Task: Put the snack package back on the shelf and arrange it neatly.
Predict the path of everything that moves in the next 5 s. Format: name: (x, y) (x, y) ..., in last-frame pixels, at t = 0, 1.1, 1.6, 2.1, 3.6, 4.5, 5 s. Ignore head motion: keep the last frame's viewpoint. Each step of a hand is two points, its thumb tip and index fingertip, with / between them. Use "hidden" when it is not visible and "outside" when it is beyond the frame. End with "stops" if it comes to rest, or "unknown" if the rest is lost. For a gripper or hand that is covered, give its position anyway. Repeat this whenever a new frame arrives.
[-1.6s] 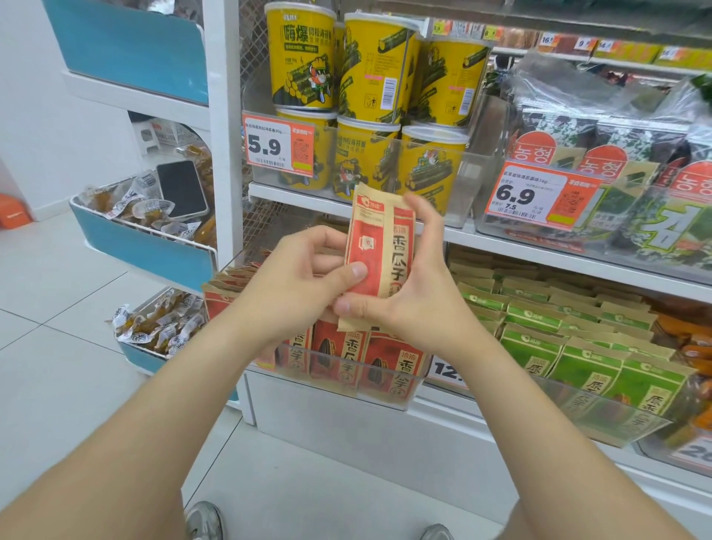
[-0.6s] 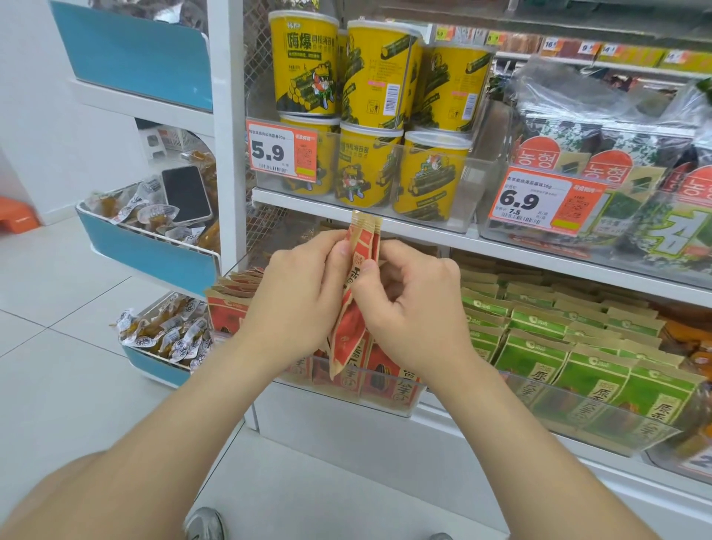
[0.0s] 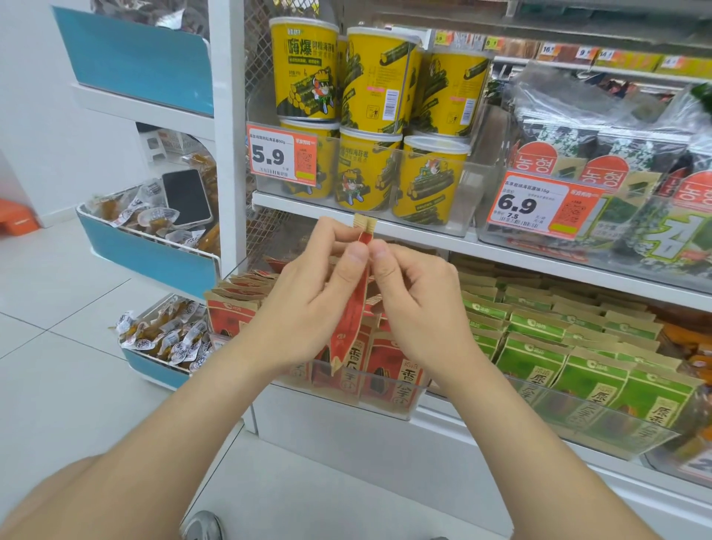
red sunflower seed packet: (352, 295) (334, 272) (367, 229) (376, 249) (362, 218) (388, 248) (350, 292)
left hand: (358, 246)/(362, 246) (330, 222)/(333, 221) (366, 263)/(353, 251) (378, 302)/(353, 277) (342, 271)/(349, 279) (369, 292)/(347, 287) (339, 268)/(340, 273)
right hand: (378, 240)/(359, 272) (342, 288)/(337, 250) (385, 251)/(377, 235) (374, 273)/(379, 264) (367, 266)/(360, 278) (339, 273)/(434, 198) (349, 273)/(353, 268)

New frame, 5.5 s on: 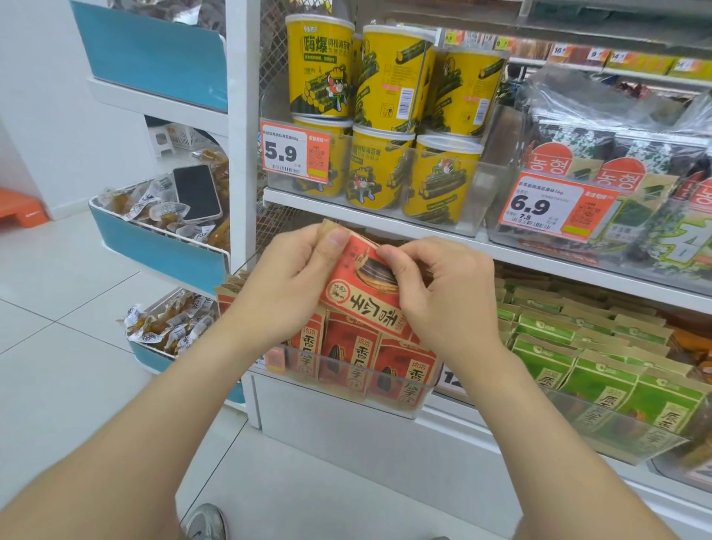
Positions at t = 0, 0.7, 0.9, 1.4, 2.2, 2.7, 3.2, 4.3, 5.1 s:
red sunflower seed packet: (367, 284) (340, 226) (291, 230) (280, 238) (281, 252) (285, 259) (271, 251) (306, 228) (306, 228)
red sunflower seed packet: (306, 345) (306, 345) (306, 345) (306, 345) (306, 345) (306, 345) (306, 345) (296, 330) (345, 250)
left hand: (342, 230)/(346, 262) (249, 294)/(258, 252) (247, 308)/(256, 265) (249, 310)/(254, 279) (253, 309)/(255, 286) (254, 310)/(254, 288) (243, 290)/(233, 254) (256, 304)/(277, 300) (307, 224)/(312, 224)
right hand: (389, 245)/(387, 262) (365, 224)/(365, 213) (310, 231)/(304, 217) (304, 246)/(297, 235) (266, 275)/(291, 240) (294, 257)/(306, 224) (278, 254)/(303, 234) (307, 313)/(321, 329) (364, 231)/(358, 229)

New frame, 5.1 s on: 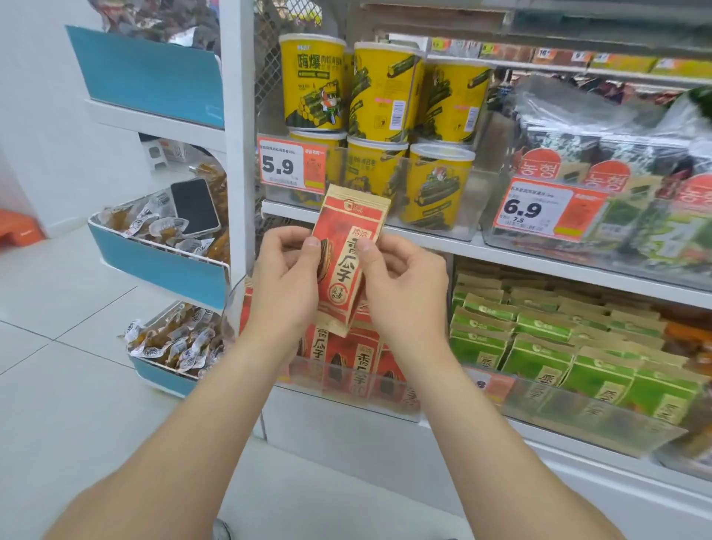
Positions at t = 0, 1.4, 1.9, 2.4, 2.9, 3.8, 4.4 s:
red sunflower seed packet: (344, 259) (373, 310) (349, 296) (392, 256) (382, 239) (379, 238) (358, 253)
left hand: (306, 236)/(311, 235) (365, 265)/(373, 290) (340, 248)/(357, 265) (379, 297)/(396, 245) (372, 282)/(366, 254) (363, 290)/(364, 247) (360, 263)/(364, 248)
right hand: (362, 240)/(356, 238) (390, 255)/(393, 276) (349, 296)/(358, 273) (391, 260)/(403, 275) (384, 261)/(386, 284) (377, 277)/(387, 296) (359, 305)/(377, 322)

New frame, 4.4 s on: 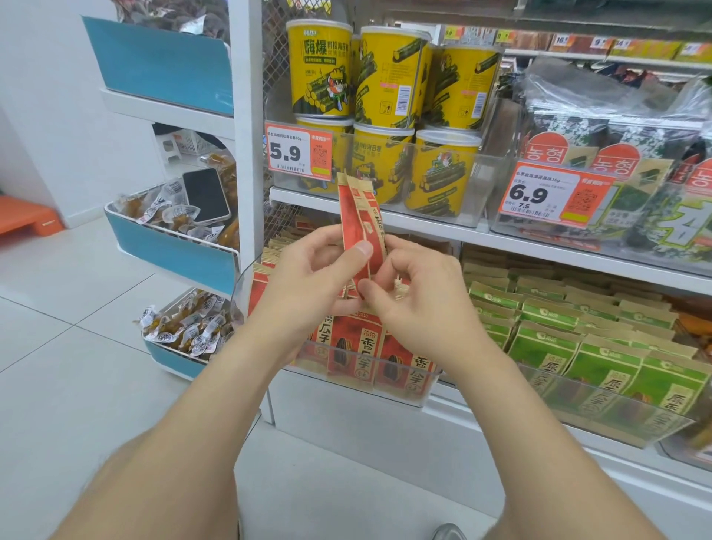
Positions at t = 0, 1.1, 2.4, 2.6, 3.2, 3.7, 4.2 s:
red sunflower seed packet: (363, 236) (367, 294) (356, 265) (350, 267) (339, 264) (388, 236) (360, 258)
left hand: (364, 246)/(369, 232) (382, 261)/(355, 265) (348, 261)/(346, 289) (343, 277)/(344, 293) (334, 266)/(338, 276) (337, 253)/(331, 241) (369, 249)/(369, 220)
right hand: (363, 288)/(380, 304) (394, 245)/(388, 281) (361, 285)/(358, 277) (353, 288)/(349, 275) (354, 286)/(346, 269) (387, 258)/(426, 216) (351, 284)/(357, 256)

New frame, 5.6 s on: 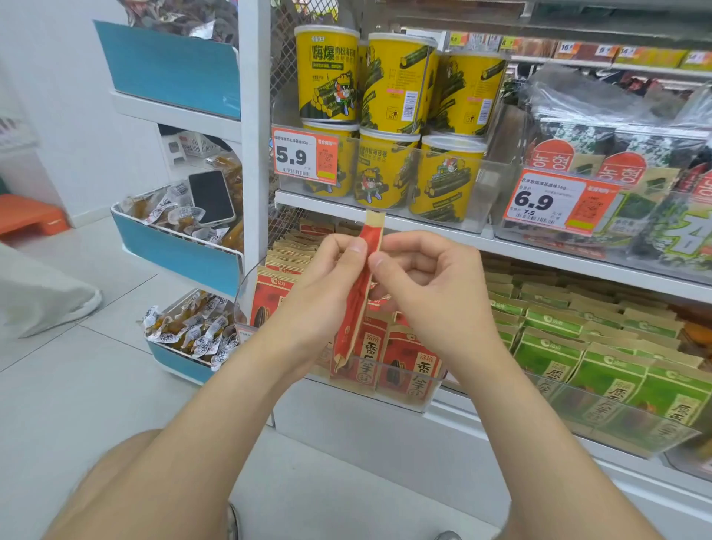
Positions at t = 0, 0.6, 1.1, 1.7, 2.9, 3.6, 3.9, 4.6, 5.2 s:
red sunflower seed packet: (357, 292) (376, 242) (384, 236) (383, 238) (370, 237) (389, 275) (369, 307) (381, 248) (401, 244)
left hand: (361, 237)/(372, 260) (363, 249)/(368, 254) (378, 287)/(385, 236) (374, 291)/(373, 234) (371, 287)/(370, 229) (365, 281)/(373, 273) (353, 251)/(366, 270) (360, 255)/(366, 251) (382, 312)/(384, 262)
right hand: (375, 260)/(378, 255) (372, 260)/(384, 285) (381, 268)/(394, 283) (380, 287)/(399, 277) (380, 295)/(384, 308) (385, 267)/(431, 214) (388, 262)/(390, 267) (398, 240)/(397, 247) (426, 227)/(417, 244)

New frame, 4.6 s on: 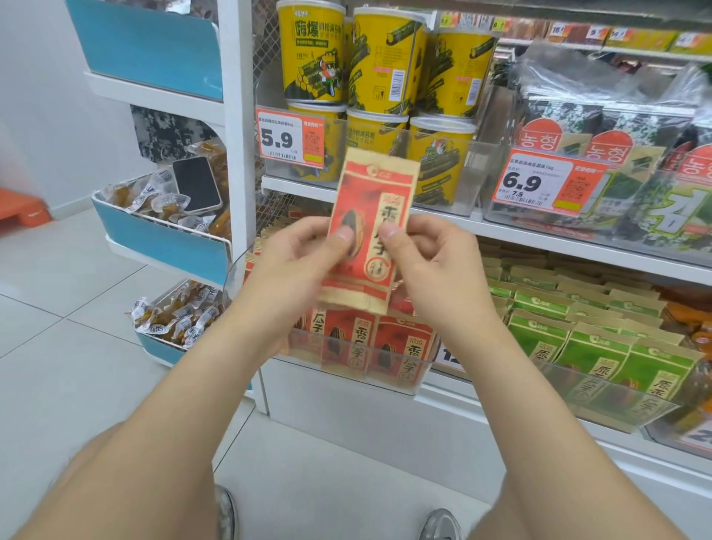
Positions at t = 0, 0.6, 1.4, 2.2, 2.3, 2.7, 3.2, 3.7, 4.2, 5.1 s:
red sunflower seed packet: (368, 230) (388, 226) (302, 275) (300, 323) (300, 323) (300, 323) (300, 323) hidden hidden hidden
red sunflower seed packet: hidden hidden hidden hidden hidden (318, 283) (317, 259) (365, 218) (363, 288) (333, 261)
left hand: (347, 238)/(354, 234) (371, 295)/(372, 245) (255, 280)/(280, 282) (305, 254)/(316, 248) (316, 255)/(319, 249) (303, 286)/(321, 270) (303, 217)/(315, 219) (343, 208)/(326, 194) (372, 233)/(375, 244) (322, 216)/(336, 218)
right hand: (386, 222)/(386, 230) (414, 209)/(405, 227) (309, 274)/(322, 267) (346, 303)/(330, 269) (347, 300)/(352, 271) (344, 310)/(382, 307) (344, 276)/(350, 277) (361, 233)/(368, 223) (381, 219)/(372, 233) (328, 279)/(335, 227)

